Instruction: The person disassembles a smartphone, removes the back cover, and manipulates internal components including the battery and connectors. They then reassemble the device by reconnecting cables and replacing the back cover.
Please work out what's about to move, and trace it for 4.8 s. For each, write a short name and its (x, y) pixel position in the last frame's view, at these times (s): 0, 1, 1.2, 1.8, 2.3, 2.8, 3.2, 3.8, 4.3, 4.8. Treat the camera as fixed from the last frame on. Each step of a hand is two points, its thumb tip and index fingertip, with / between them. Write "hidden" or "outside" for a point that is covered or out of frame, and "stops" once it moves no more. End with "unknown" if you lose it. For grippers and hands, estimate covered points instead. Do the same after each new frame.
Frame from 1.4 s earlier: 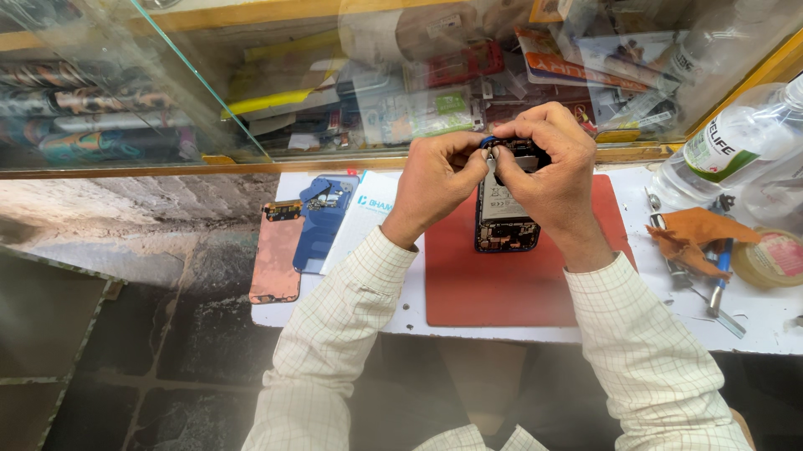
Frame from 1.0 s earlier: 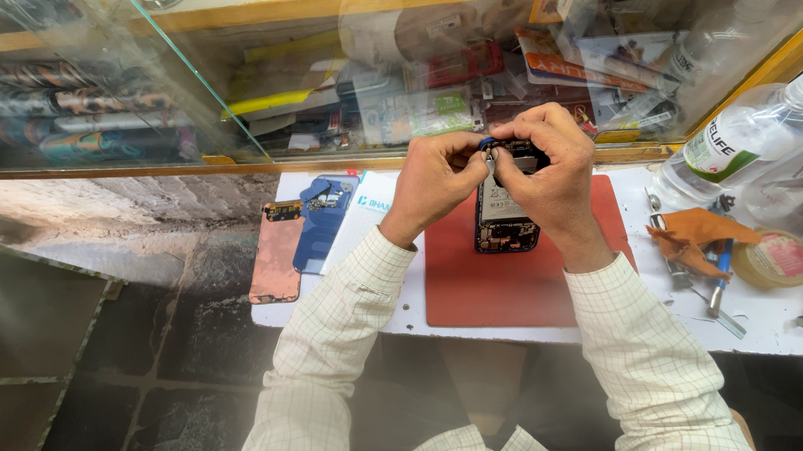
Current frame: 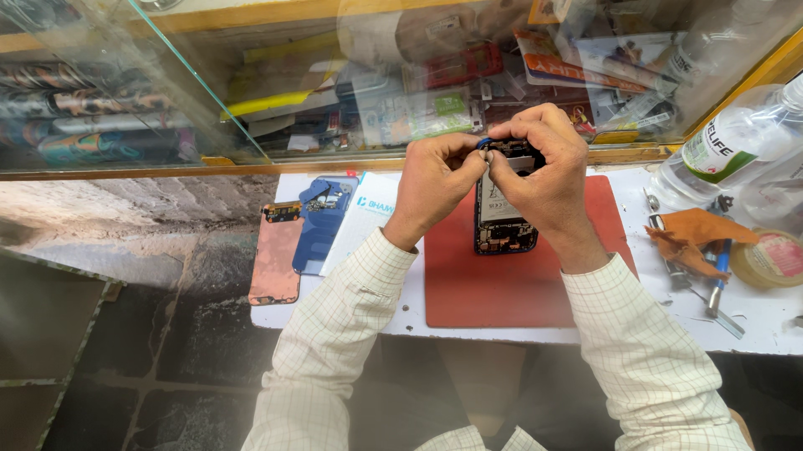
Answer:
right hand: (491, 152)/(493, 135) (495, 154)/(491, 138) (496, 157)/(493, 138) (482, 166)/(491, 158) (483, 168)/(492, 161) (499, 159)/(498, 153) (498, 149)/(502, 135) (498, 147)/(500, 137) stops

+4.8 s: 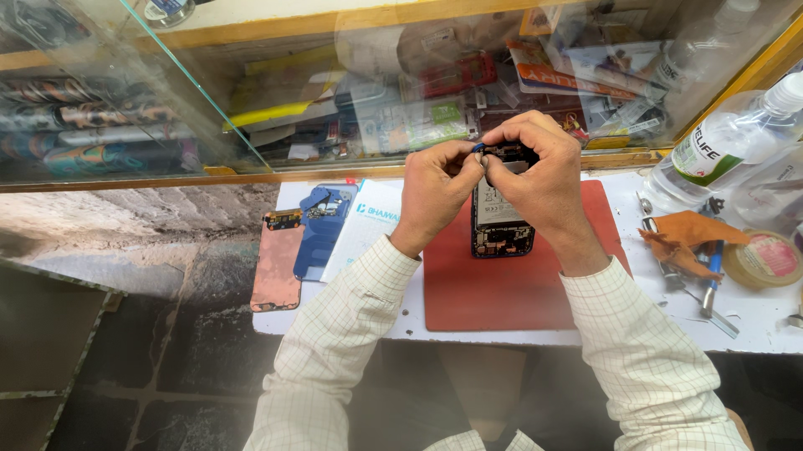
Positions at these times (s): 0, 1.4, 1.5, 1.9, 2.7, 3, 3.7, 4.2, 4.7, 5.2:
opened blue smartphone: (504, 203) (503, 203) (504, 203) (505, 203) (508, 201) (509, 203) (490, 192) (478, 205) stops
left hand: (481, 154)/(486, 153) (482, 157)/(489, 150) (482, 157)/(490, 149) (481, 158)/(486, 151) (487, 154)/(484, 155) (487, 156)/(486, 158) (494, 178)/(499, 154) (487, 195)/(495, 168) (487, 195)/(495, 169) (490, 192)/(496, 162)
right hand: (486, 154)/(487, 143) (487, 157)/(487, 139) (487, 159)/(487, 139) (486, 158)/(485, 138) (509, 169)/(513, 137) (509, 169)/(514, 154) (528, 162)/(535, 150) (523, 157)/(521, 154) (521, 161)/(519, 152) (521, 158)/(519, 147)

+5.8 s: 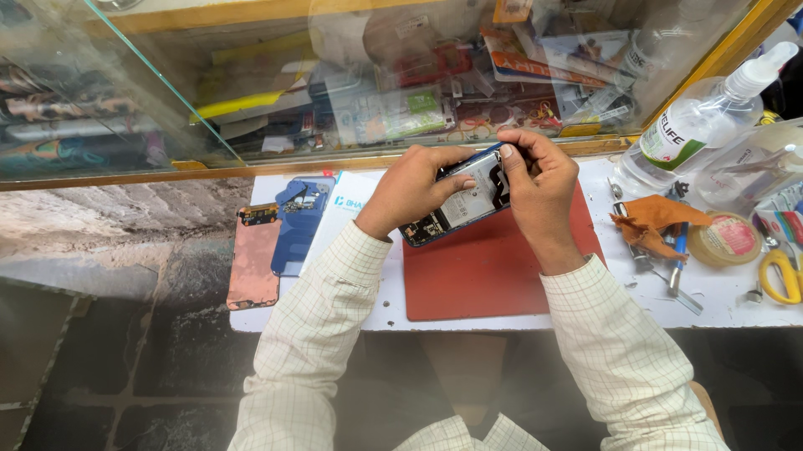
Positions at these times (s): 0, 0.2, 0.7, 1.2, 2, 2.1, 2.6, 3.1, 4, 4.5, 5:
left hand: (473, 183)/(481, 154) (475, 186)/(481, 154) (469, 186)/(472, 157) (503, 186)/(492, 150) (487, 163)/(482, 154) stops

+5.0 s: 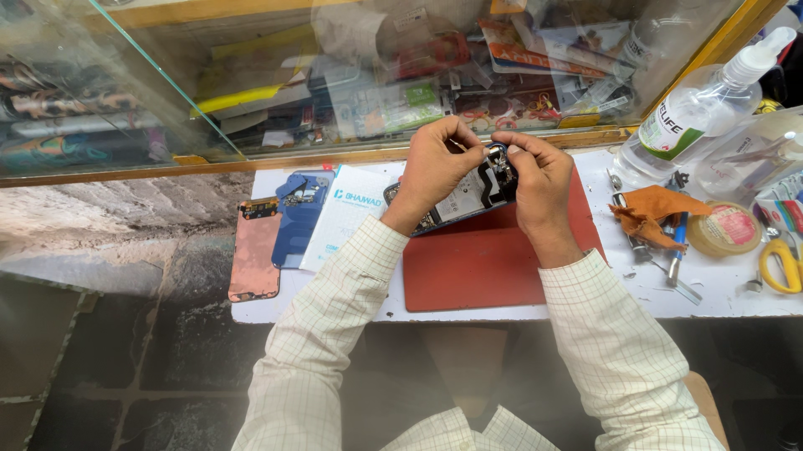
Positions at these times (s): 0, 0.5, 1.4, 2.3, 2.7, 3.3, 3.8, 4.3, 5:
opened blue smartphone: (454, 189) (455, 189) (494, 145) (498, 150) (474, 171) (467, 182) stops
left hand: (484, 150)/(473, 150) (485, 151)/(475, 152) (430, 120)/(428, 108) (433, 135)/(433, 121) (519, 161)/(511, 115) (503, 151)/(502, 134) (501, 154)/(501, 139) (498, 149)/(499, 135) (500, 145)/(503, 118)
right hand: (511, 149)/(497, 135) (499, 147)/(496, 135) (567, 125)/(573, 112) (567, 126)/(573, 113) (524, 138)/(525, 124) (526, 139)/(515, 127) (513, 140)/(510, 129) stops

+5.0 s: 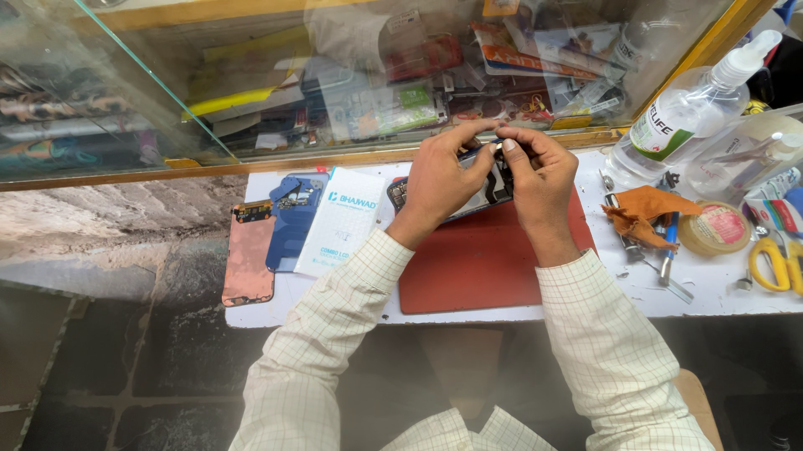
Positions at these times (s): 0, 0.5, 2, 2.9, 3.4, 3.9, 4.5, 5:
left hand: (492, 147)/(495, 120) (478, 160)/(477, 152) (472, 158)/(471, 149) (477, 158)/(471, 150) (484, 174)/(502, 144) (490, 158)/(479, 149) (480, 152)/(478, 134) (490, 144)/(488, 132)

